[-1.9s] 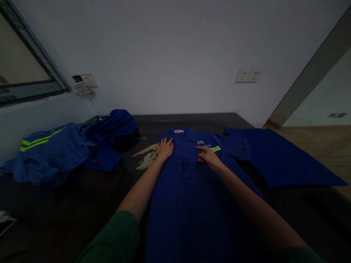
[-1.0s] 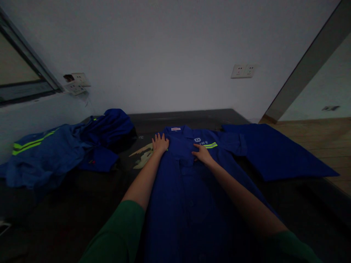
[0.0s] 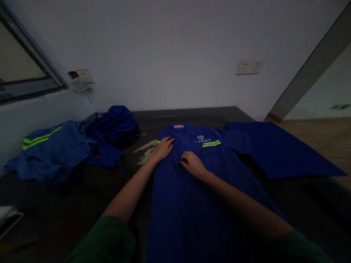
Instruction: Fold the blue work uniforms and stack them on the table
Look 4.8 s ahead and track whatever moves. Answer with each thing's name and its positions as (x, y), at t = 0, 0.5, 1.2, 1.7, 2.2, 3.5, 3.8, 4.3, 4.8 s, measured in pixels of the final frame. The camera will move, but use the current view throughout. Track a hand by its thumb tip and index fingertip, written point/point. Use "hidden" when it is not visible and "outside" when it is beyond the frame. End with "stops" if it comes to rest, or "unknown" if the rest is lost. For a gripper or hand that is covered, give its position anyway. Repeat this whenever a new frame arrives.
left hand: (172, 145)/(174, 139) (179, 138)/(179, 132) (180, 157)/(181, 157) (183, 156)/(182, 158) (183, 158)/(187, 151) (169, 138)/(168, 132) (170, 137)/(171, 133) (182, 143)/(183, 138) (178, 140)/(177, 132)
right hand: (181, 161)/(180, 162) (184, 167)/(182, 160) (193, 167)/(186, 162) (189, 168)/(185, 167) (198, 145)/(196, 144) (198, 143)/(195, 141) (194, 142)/(192, 140) (186, 148)/(184, 141) (183, 139)/(185, 137)

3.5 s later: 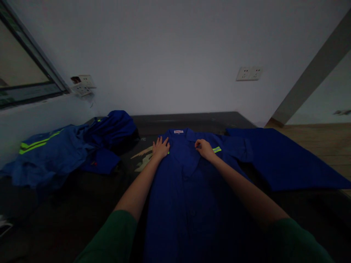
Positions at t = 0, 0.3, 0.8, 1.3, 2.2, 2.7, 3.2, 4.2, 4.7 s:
blue work shirt with reflective stripes: (193, 187) (193, 188) (194, 190) (193, 187) (193, 186) (193, 187) (193, 189) (191, 183) (190, 179)
left hand: (169, 143)/(167, 138) (169, 143)/(170, 139) (182, 150)/(182, 144) (177, 146)/(177, 138) (180, 146)/(180, 140) (174, 143)/(171, 137) (166, 138)/(157, 134) (167, 138)/(163, 134) (171, 136)/(168, 131)
right hand: (198, 149)/(195, 148) (194, 149)/(191, 146) (185, 155)/(184, 148) (182, 145)/(184, 143) (185, 143)/(184, 138) (184, 153)/(184, 146) (182, 158)/(178, 150) (176, 169)/(173, 158) (176, 169)/(172, 158)

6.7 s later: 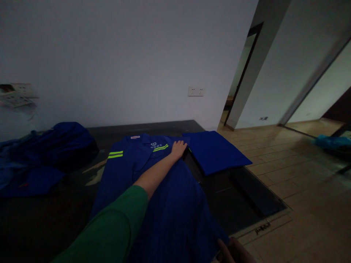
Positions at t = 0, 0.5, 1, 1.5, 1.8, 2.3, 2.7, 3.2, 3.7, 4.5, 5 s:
blue work shirt with reflective stripes: (156, 194) (153, 191) (130, 210) (129, 211) (130, 209) (128, 215) (124, 211) (126, 211) (127, 210) (128, 197) (139, 187)
left hand: (183, 149)/(187, 146) (162, 134)/(162, 132) (129, 159)/(123, 145) (128, 181)/(130, 167) (130, 199)/(131, 183) (129, 199)/(132, 181) outside outside outside outside unknown

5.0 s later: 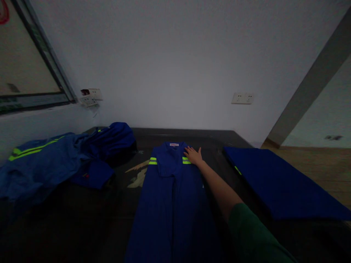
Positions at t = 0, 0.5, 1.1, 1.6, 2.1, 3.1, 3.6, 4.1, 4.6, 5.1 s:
blue work shirt with reflective stripes: (173, 201) (173, 201) (174, 209) (173, 211) (173, 211) (174, 210) (172, 204) (172, 202) (172, 204) (173, 214)
right hand: (185, 153)/(184, 148) (183, 152)/(179, 150) (181, 176)/(177, 179) (178, 177)/(175, 178) (176, 177)/(174, 176) (174, 175)/(171, 166) (174, 156)/(176, 149) (176, 152)/(177, 150) (163, 167)/(166, 159) (176, 179)/(175, 175)

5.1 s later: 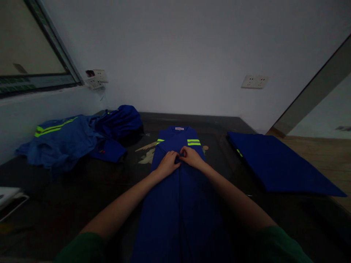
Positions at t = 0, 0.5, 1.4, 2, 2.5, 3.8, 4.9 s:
blue work shirt with reflective stripes: (179, 184) (180, 187) (181, 188) (181, 188) (180, 188) (181, 197) (187, 201)
left hand: (179, 162)/(180, 158) (182, 158)/(183, 156) (181, 153)/(182, 154) (180, 159)/(182, 157) (178, 165)/(181, 162) outside/(208, 248) outside
right hand: (182, 157)/(181, 154) (187, 157)/(185, 152) (187, 157)/(186, 152) (187, 156)/(186, 151) (184, 154)/(180, 154) (177, 150)/(176, 144) outside

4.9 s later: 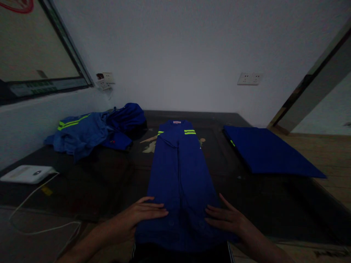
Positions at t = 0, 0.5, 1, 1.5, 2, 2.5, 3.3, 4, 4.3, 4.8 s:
blue work shirt with reflective stripes: (180, 174) (181, 167) (183, 161) (181, 168) (180, 167) (182, 168) (180, 163) (180, 162) (180, 162) (181, 166)

